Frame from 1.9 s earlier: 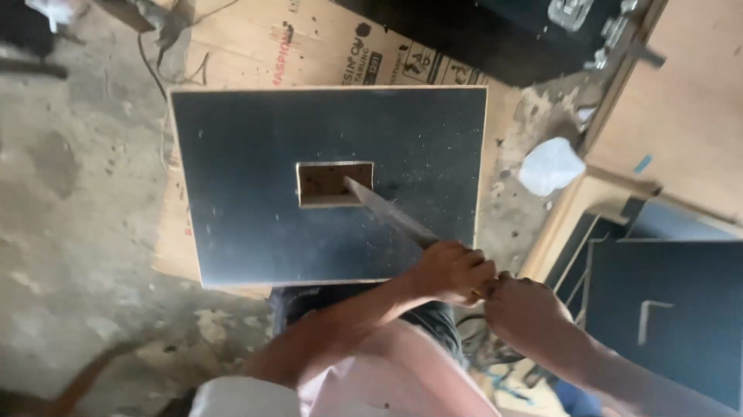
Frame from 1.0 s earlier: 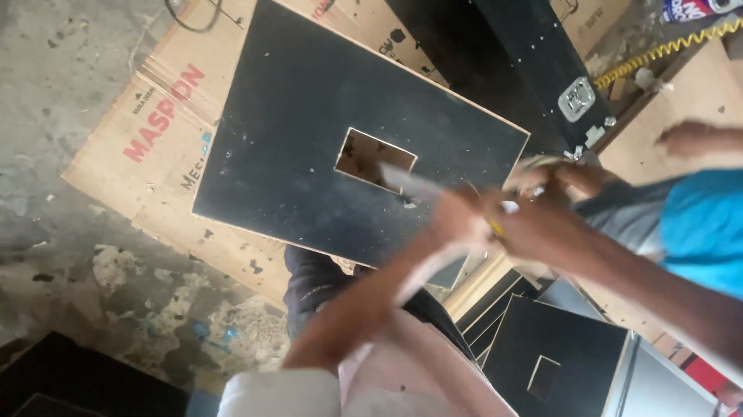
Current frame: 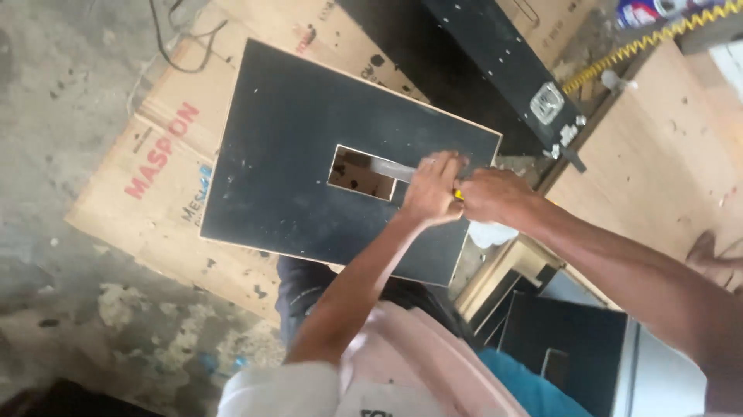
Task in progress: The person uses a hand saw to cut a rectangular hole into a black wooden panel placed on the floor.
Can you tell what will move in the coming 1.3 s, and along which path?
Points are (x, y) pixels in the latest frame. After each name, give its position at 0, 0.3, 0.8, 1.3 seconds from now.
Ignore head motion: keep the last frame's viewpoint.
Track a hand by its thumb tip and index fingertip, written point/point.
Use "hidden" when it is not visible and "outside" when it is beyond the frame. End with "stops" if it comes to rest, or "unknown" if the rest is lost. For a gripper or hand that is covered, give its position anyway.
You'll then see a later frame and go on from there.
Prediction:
long metal file with yellow handle: (434, 185) (523, 269) (403, 325) (315, 414)
left hand: (459, 201)/(465, 163) (373, 236)/(358, 206) (406, 190)/(415, 179) (340, 338)/(384, 324)
right hand: (463, 206)/(464, 204) (541, 325)/(549, 260) (362, 339)/(408, 333) outside

